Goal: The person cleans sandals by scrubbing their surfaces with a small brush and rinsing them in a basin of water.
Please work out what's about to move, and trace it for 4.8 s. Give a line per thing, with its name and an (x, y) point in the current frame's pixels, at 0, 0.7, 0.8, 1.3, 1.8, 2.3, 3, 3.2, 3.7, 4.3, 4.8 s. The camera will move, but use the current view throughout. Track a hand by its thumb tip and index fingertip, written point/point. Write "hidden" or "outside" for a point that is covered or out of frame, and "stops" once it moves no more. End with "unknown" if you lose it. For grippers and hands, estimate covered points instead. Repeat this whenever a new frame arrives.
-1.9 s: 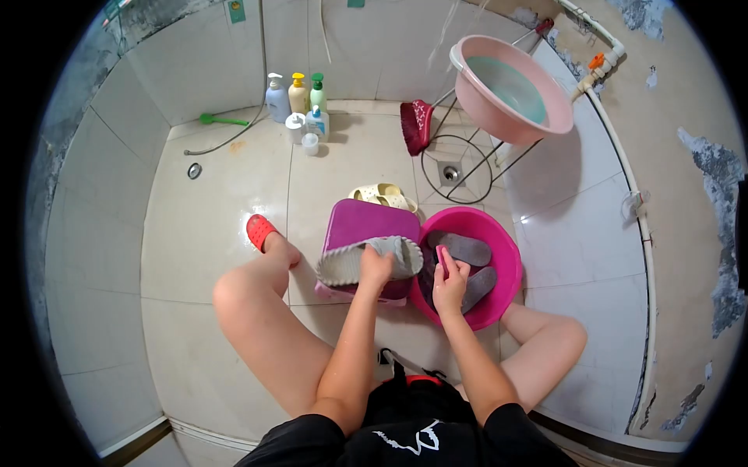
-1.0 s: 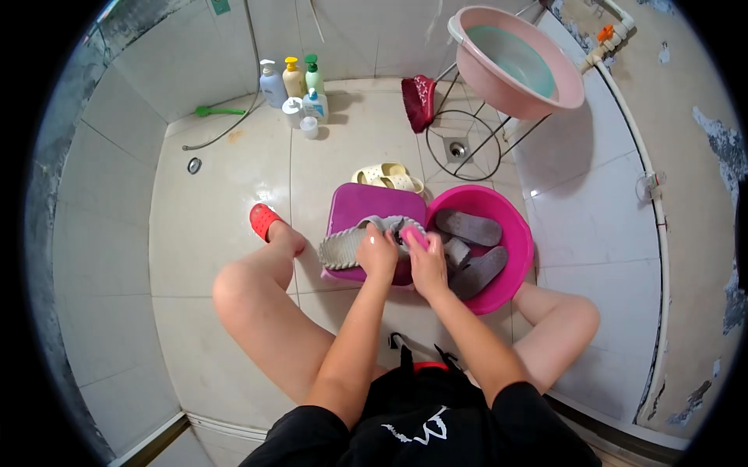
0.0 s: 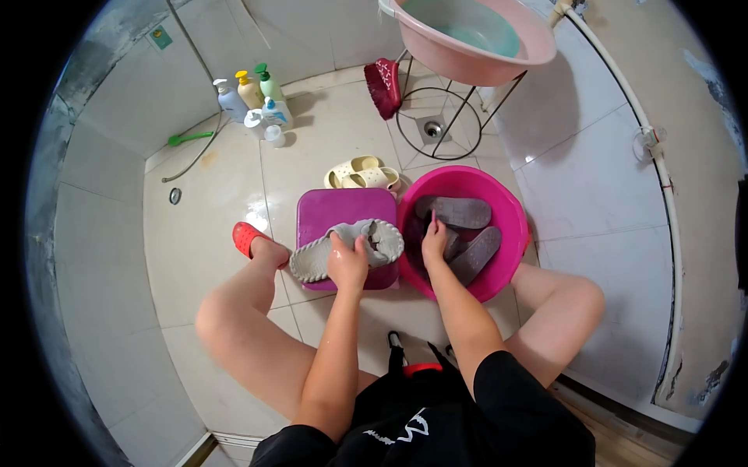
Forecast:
light gray shark slide sandal: (347, 249) (346, 248) (345, 249) (348, 246) (345, 243) (344, 254) (347, 239) (344, 239) (343, 239) (367, 242) (359, 231)
small pink scrub brush: (432, 221) (407, 230) (407, 230) (359, 259) (363, 257) (389, 230) (371, 254) (365, 194) (368, 194) (364, 209) (359, 261)
left hand: (363, 237)/(337, 235) (354, 232)/(334, 232) (356, 233)/(338, 233) (334, 232)/(343, 230) (328, 232)/(347, 227) (373, 246)/(363, 254) (344, 233)/(357, 237) (346, 232)/(359, 236) (344, 231)/(356, 239) (340, 231)/(356, 224) (392, 272)/(378, 254)
right hand: (431, 219)/(434, 218) (405, 239)/(413, 218) (406, 243)/(404, 222) (362, 273)/(354, 253) (364, 270)/(360, 248) (387, 241)/(392, 217) (366, 265)/(372, 240) (367, 207)/(372, 186) (367, 204)/(372, 183) (366, 221)/(370, 191) (361, 275)/(352, 249)

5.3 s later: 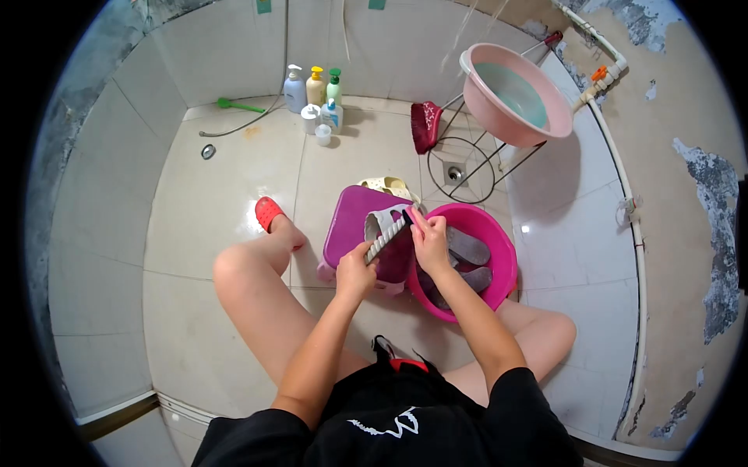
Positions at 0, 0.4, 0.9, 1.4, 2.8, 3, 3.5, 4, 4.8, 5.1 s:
light gray shark slide sandal: (388, 232) (383, 230) (384, 222) (392, 224) (400, 217) (392, 229) (396, 221) (393, 228) stops
small pink scrub brush: (413, 218) (405, 209) (377, 236) (421, 209) (392, 220) (403, 206) (364, 237) (418, 222) (377, 256) (391, 210)
left hand: (375, 261)/(372, 243) (374, 255)/(371, 239) (378, 248)/(370, 239) (385, 245)/(377, 238) (370, 233)/(376, 232) (363, 231)/(378, 236) (346, 234)/(369, 233) (351, 233)/(370, 235) (356, 233)/(377, 234) (364, 238)/(382, 235)
right hand: (415, 228)/(414, 208) (405, 220)/(401, 204) (380, 252)/(372, 231) (419, 219)/(424, 202) (390, 232)/(394, 217) (402, 213)/(406, 200) (366, 253)/(361, 233) (412, 231)/(417, 217) (376, 270)/(374, 251) (387, 220)/(392, 205)

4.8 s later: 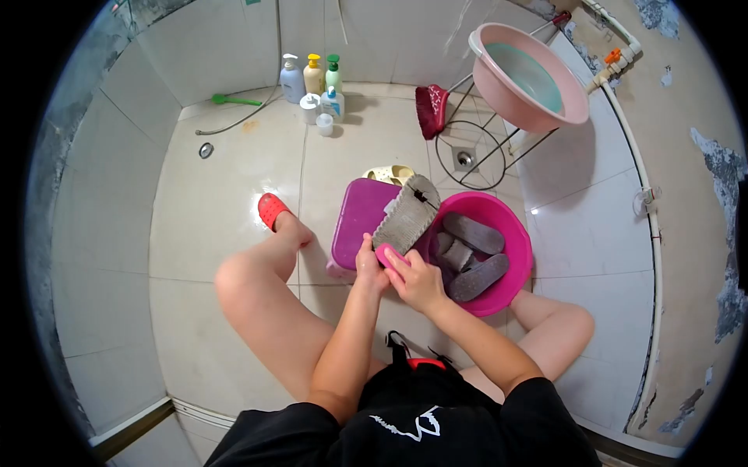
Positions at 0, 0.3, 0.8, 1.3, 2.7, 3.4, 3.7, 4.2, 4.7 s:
light gray shark slide sandal: (404, 218) (405, 224) (404, 236) (410, 234) (408, 234) (407, 228) (397, 226) stops
small pink scrub brush: (389, 257) (401, 205) (412, 203) (424, 192) (438, 218) (407, 235) (389, 213) (414, 200) (408, 185)
left hand: (365, 231)/(388, 231) (374, 236)/(394, 231) (403, 248)/(378, 220) (409, 257)/(393, 226) (404, 244)/(385, 221) (392, 236)/(403, 233) (381, 230)/(401, 240) (402, 231)/(400, 224) (389, 228)/(396, 224)
right hand: (389, 271)/(386, 251) (398, 216)/(402, 199) (409, 213)/(413, 197) (419, 194)/(427, 187) (437, 224)/(444, 211) (410, 251)/(412, 230) (388, 225)/(391, 204) (413, 210)/(417, 192) (407, 195)/(408, 180)

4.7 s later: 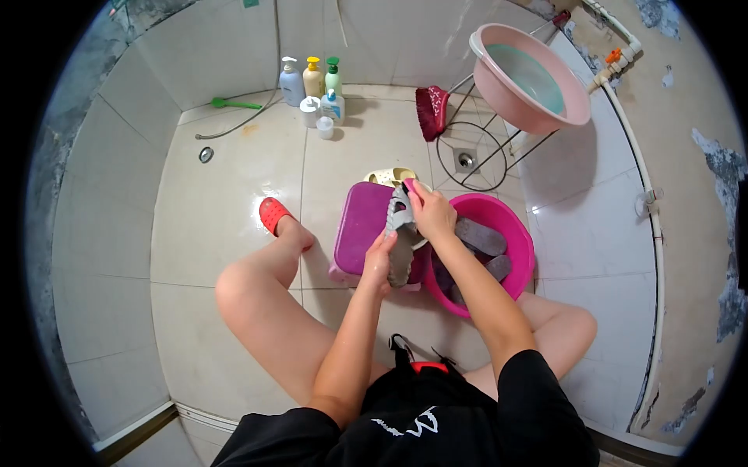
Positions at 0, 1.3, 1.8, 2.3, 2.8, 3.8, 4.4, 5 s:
light gray shark slide sandal: (402, 233) (398, 222) (391, 223) (388, 223) (383, 222) (398, 214) (426, 233) (420, 241)
small pink scrub brush: (410, 189) hidden (407, 251) (400, 254) (400, 263) (382, 228) (399, 199) (455, 218)
left hand: (392, 232)/(399, 228) (383, 238)/(414, 242) (369, 237)/(403, 236) (370, 240)/(397, 242) (369, 247)/(391, 247) (373, 235)/(399, 233) (389, 239)/(407, 233) (403, 253)/(399, 253)
right hand: (410, 199)/(411, 184) (389, 225)/(395, 225) (406, 264)/(409, 246) (403, 265)/(405, 248) (400, 277)/(400, 259) (383, 241)/(384, 221) (398, 205)/(404, 195) (452, 221)/(461, 209)

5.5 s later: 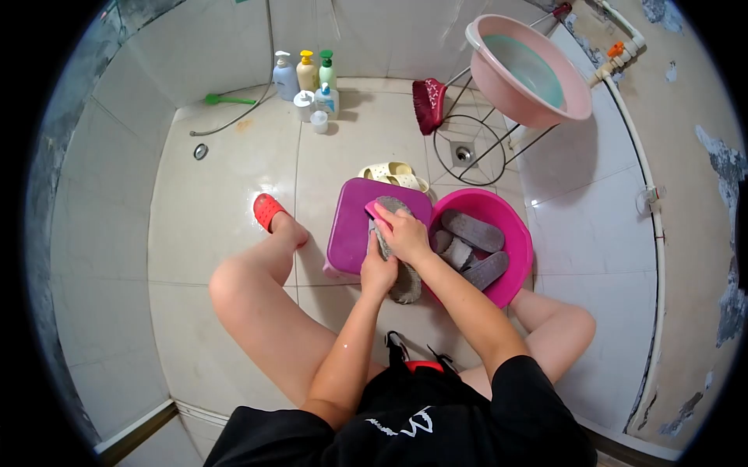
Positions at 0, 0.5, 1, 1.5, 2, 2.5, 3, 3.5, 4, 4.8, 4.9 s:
light gray shark slide sandal: (399, 249) (368, 213) (366, 222) (367, 240) (372, 240) (371, 240) (371, 239) (377, 240) stops
small pink scrub brush: (376, 212) (445, 218) (399, 204) (414, 236) (423, 254) (427, 245) (423, 238) (416, 235) (397, 226) (412, 251) (406, 231)
left hand: (394, 254)/(369, 230) (375, 245)/(387, 229) (381, 232)/(369, 211) (394, 243)/(385, 223) (393, 243)/(383, 222) unknown
right hand: (379, 223)/(377, 208) (447, 216)/(447, 210) (396, 217)/(398, 198) (411, 253)/(414, 234) (420, 267)/(421, 247) (423, 260)/(424, 240) (421, 252)/(422, 233) (417, 249)/(417, 230) (399, 240)/(401, 222) (415, 268)/(413, 247) (405, 245)/(406, 226)

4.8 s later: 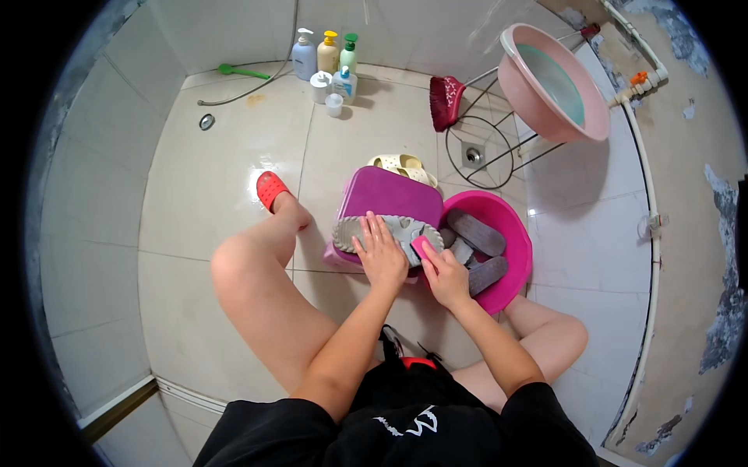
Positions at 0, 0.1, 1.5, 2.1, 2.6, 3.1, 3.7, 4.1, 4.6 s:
light gray shark slide sandal: (387, 237) (385, 237) (395, 238) (384, 223) (389, 221) stops
small pink scrub brush: (422, 248) (417, 226) (447, 260) (396, 234) (426, 209) (410, 220) (414, 228) (410, 248) (410, 248)
left hand: (396, 242)/(377, 216) (396, 243)/(377, 217) (402, 232)/(393, 227) (382, 222)/(383, 233) (390, 220)/(393, 231) stops
right hand: (423, 264)/(423, 243) (415, 241)/(418, 221) (449, 269)/(452, 254) (390, 251)/(395, 228) (417, 221)/(425, 201) (400, 232)/(413, 211) (404, 241)/(420, 218) (403, 258)/(415, 240) (404, 257)/(418, 240)

